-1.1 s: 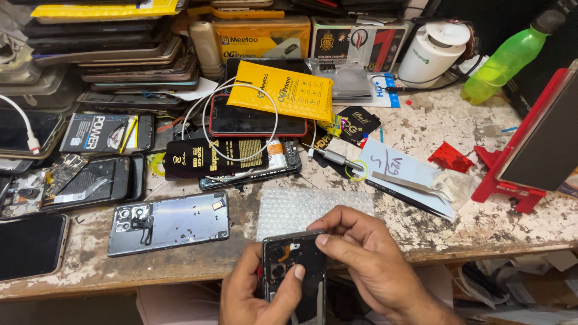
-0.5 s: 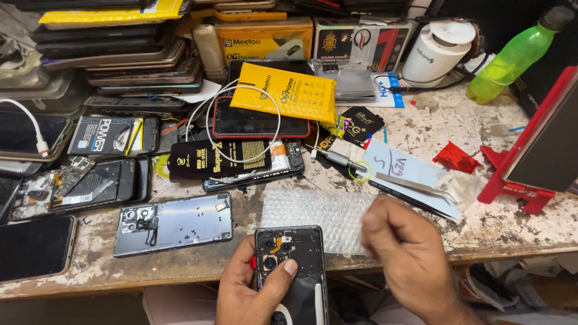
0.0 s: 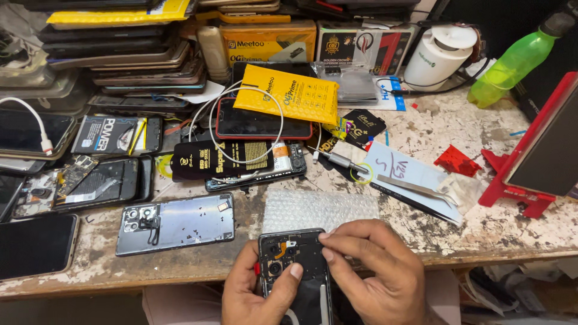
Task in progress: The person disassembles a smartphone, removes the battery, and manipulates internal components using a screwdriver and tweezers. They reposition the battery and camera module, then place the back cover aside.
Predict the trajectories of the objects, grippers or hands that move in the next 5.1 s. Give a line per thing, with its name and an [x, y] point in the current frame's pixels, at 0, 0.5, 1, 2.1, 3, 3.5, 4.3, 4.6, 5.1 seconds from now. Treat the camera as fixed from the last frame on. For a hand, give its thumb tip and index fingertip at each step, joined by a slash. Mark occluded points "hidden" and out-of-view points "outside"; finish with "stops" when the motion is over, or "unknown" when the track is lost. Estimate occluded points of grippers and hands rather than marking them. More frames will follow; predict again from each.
opened smartphone with exposed battery: [295, 282] [295, 281] [297, 282] [300, 289] [299, 277] [295, 259] [291, 235] [291, 221] [310, 221]
left hand: [295, 268]/[287, 251] [294, 270]/[288, 252] [296, 269]/[288, 253] [302, 268]/[295, 253] [288, 248]/[282, 231] [278, 223]/[267, 204] [292, 248]/[277, 192] [293, 237]/[274, 183] [287, 253]/[235, 205]
right hand: [327, 252]/[327, 237] [330, 255]/[342, 237] [331, 253]/[329, 240] [330, 257]/[320, 237] [327, 258]/[315, 238] [328, 269]/[322, 255] [345, 256]/[330, 240] [347, 250]/[334, 226] [366, 217]/[348, 200]

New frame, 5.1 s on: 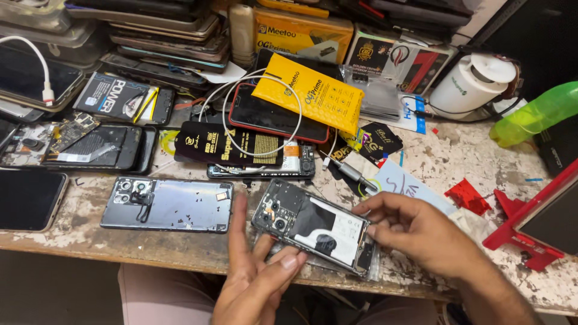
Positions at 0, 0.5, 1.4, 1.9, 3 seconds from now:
opened smartphone with exposed battery: [313, 227] [313, 232] [298, 224] stops
silver screwdriver: [352, 173] [352, 173] [369, 171] [337, 216] [289, 232]
left hand: [288, 258]/[239, 196] [239, 284]/[223, 230] [232, 306]/[222, 302] [190, 251]/[180, 239] [219, 239]/[214, 215]
right hand: [372, 234]/[355, 212] [367, 231]/[354, 213] [355, 171]/[352, 162] [331, 231]/[332, 207] [291, 240]/[307, 221]

